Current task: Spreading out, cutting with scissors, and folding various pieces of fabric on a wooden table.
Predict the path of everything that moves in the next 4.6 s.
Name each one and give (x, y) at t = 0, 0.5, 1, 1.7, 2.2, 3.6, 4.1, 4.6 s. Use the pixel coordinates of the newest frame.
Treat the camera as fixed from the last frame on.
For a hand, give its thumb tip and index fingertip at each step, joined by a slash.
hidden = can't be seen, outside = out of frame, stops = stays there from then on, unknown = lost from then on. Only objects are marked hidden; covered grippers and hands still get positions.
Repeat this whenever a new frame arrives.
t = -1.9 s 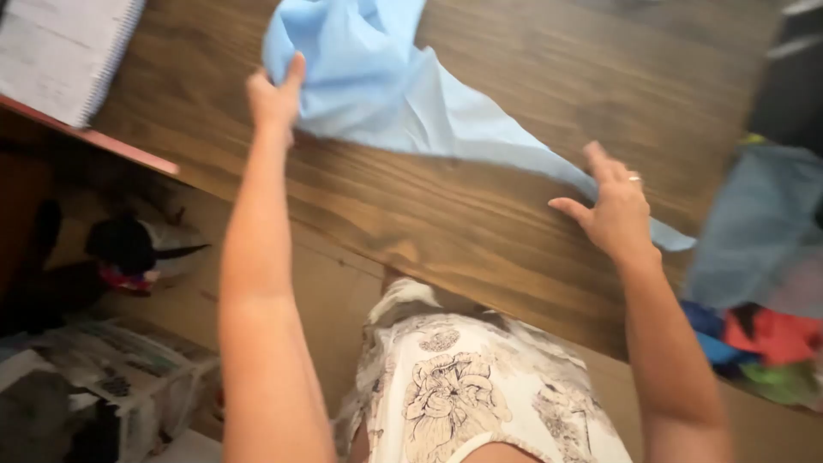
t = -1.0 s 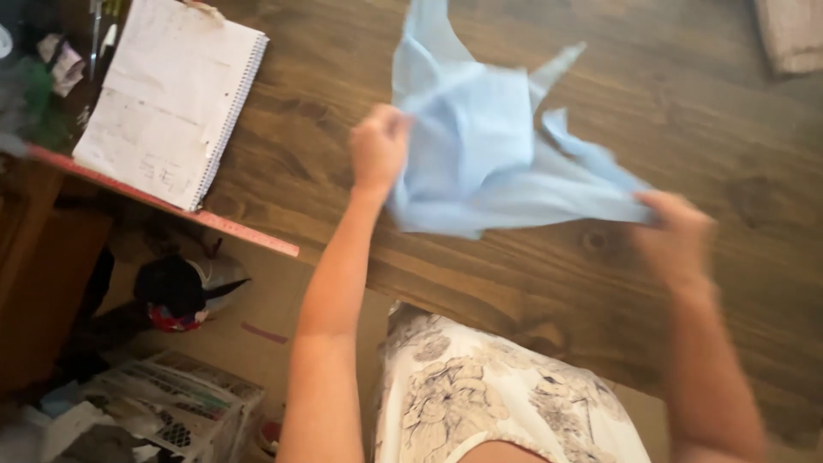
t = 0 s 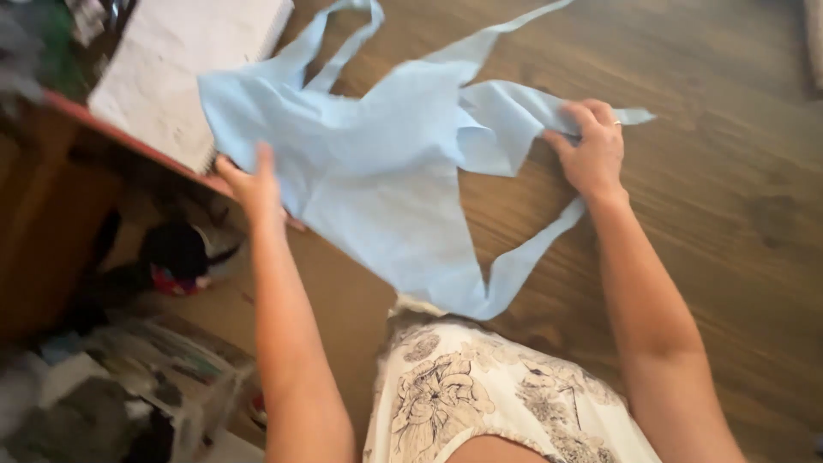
large light blue fabric piece: (379, 174) (442, 100) (457, 114) (454, 153) (481, 166) (481, 117) (495, 121) (510, 126)
left hand: (269, 145)/(232, 151) (332, 93)/(262, 55) (455, 233)/(475, 177) (249, 140)/(269, 126) (390, 84)/(376, 31) (295, 143)/(294, 146) (507, 211)/(513, 178) outside
right hand: (547, 135)/(562, 109) (770, 233)/(796, 225) (627, 257)/(609, 238) (711, 296)/(725, 283) (708, 211)/(766, 183) (751, 199)/(793, 187) unknown

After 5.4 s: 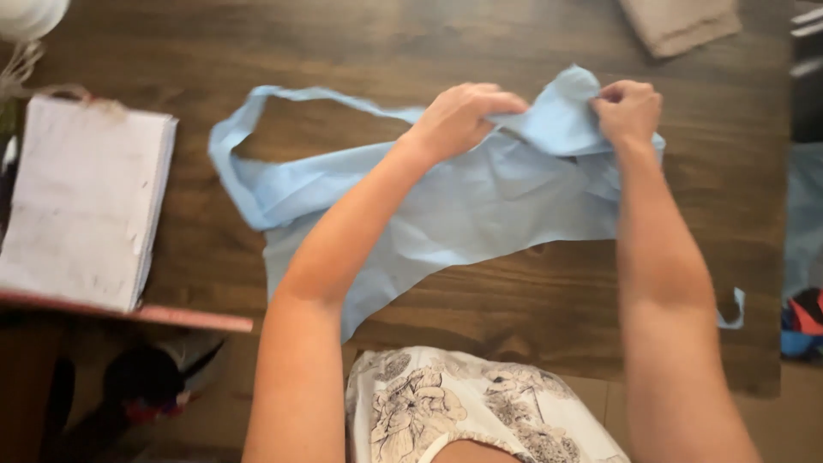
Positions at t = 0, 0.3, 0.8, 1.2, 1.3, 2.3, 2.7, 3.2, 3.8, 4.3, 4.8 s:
large light blue fabric piece: (463, 193) (466, 184) (365, 160) (349, 146) (335, 143) (292, 134) (477, 99) (378, 141) (454, 185) (450, 186) (453, 192)
left hand: (482, 121)/(525, 112) (332, 217)/(341, 187) outside unknown
right hand: (593, 98)/(599, 92) (698, 140)/(714, 123) (515, 161)/(523, 157) (483, 166)/(487, 158) (464, 125)/(468, 115) (377, 97)/(374, 82) (589, 33)/(597, 29) (412, 120)/(420, 85) (653, 275)/(637, 259) (525, 146)/(561, 127) (571, 187)/(592, 171)

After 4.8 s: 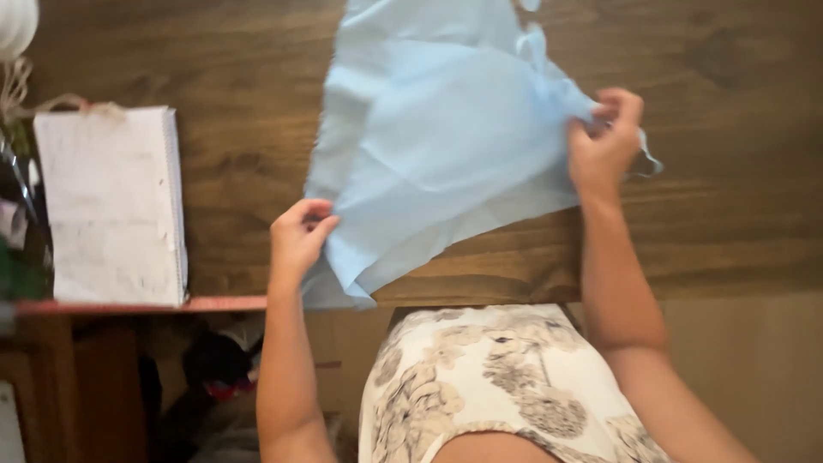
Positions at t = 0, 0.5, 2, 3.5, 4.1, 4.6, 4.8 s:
large light blue fabric piece: (444, 148) (436, 141) (439, 105) (378, 115) (363, 106) stops
left hand: (333, 216)/(325, 205) (336, 282)/(299, 265) unknown
right hand: (573, 118)/(595, 94) (405, 236)/(386, 177) (394, 224)/(380, 199) (437, 179)/(436, 144) (432, 178)/(423, 126) (411, 152)/(404, 127) (358, 208)/(359, 190)

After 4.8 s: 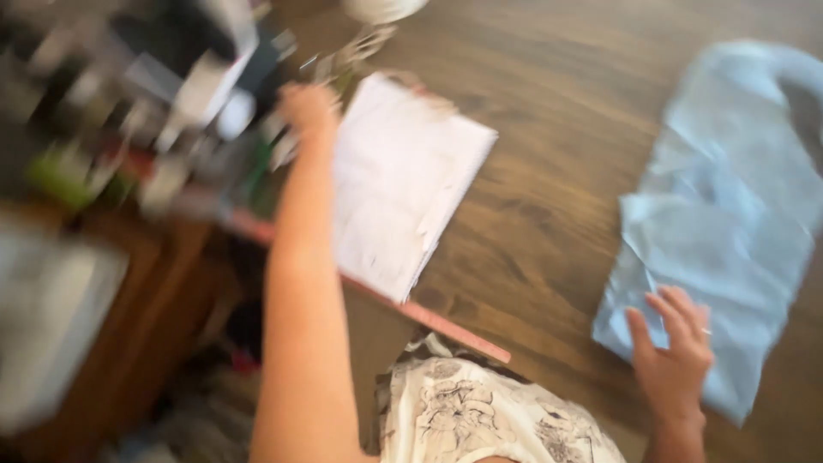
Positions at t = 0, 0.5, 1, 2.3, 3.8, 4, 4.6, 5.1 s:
large light blue fabric piece: (714, 225) (714, 225) (714, 225) (723, 239) (721, 228) (721, 228) (749, 229) (752, 227)
silver metal scissors: (321, 93) (321, 93) (382, 100) (584, 272) (681, 291) (643, 258) (663, 203) (660, 208)
small tapered light blue fabric scrap: hidden hidden hidden (584, 171) (498, 137) stops
thin light blue fabric strip: hidden hidden hidden hidden hidden hidden (681, 160) (656, 163)
left hand: (319, 96)/(316, 99) (315, 82)/(303, 81) (395, 118)/(386, 117) (579, 170)/(576, 170) (703, 148)/(678, 134) (694, 154)/(681, 150) (677, 160)/(678, 153) (641, 161)/(652, 158)
right hand: (637, 308)/(653, 295) (596, 344)/(615, 335) (660, 370)/(621, 355) (604, 282)/(557, 278) (656, 304)/(654, 311) (644, 273)/(613, 277) (669, 214)/(623, 215) (675, 214)/(629, 214)

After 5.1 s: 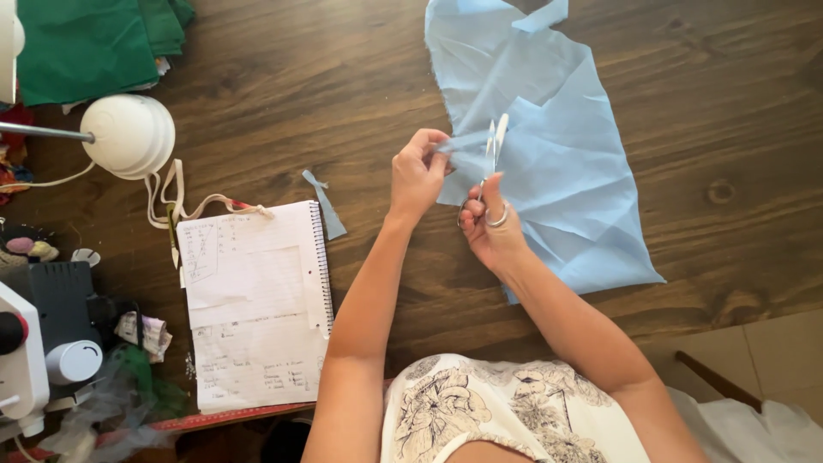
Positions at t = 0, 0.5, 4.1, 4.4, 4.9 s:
large light blue fabric piece: (553, 154) (550, 152) (528, 128) (528, 128) (504, 112)
silver metal scissors: (491, 170) (496, 164) outside outside outside
thin light blue fabric strip: (457, 144) (423, 171) (351, 171) stops
wider light blue fabric strip: hidden hidden outside (261, 147) (282, 169)
left hand: (445, 150)/(450, 143) (415, 166)/(420, 163) outside (333, 189)/(308, 160) (560, 202)/(540, 143)
right hand: (501, 173)/(473, 192) (531, 166)/(477, 188) outside (544, 13)/outside outside

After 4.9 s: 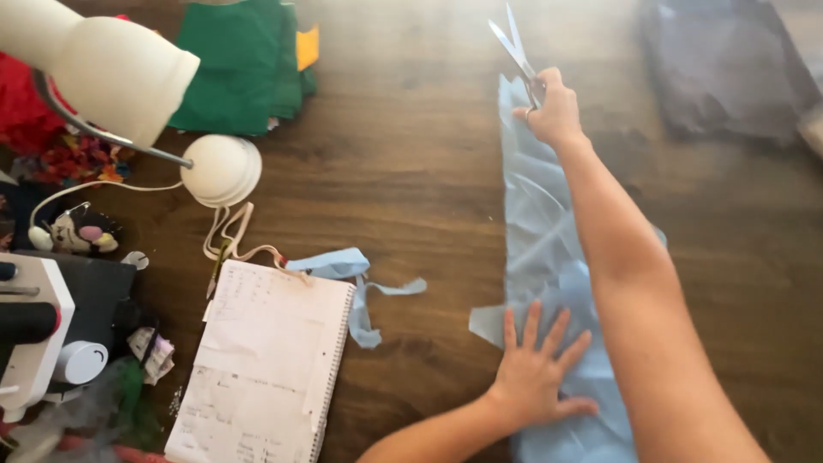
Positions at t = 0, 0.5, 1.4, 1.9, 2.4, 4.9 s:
large light blue fabric piece: (559, 289) (580, 335) (578, 343) (602, 372) (576, 267) (615, 137)
silver metal scissors: (525, 64) (665, 205) outside outside outside outside
left hand: (594, 412)/(588, 335) (583, 410)/(581, 335) (579, 437)/(602, 435) (588, 296)/(580, 308) (598, 303)/(623, 285) unknown
right hand: (516, 112)/(538, 88) (665, 242)/(650, 247) outside outside outside outside

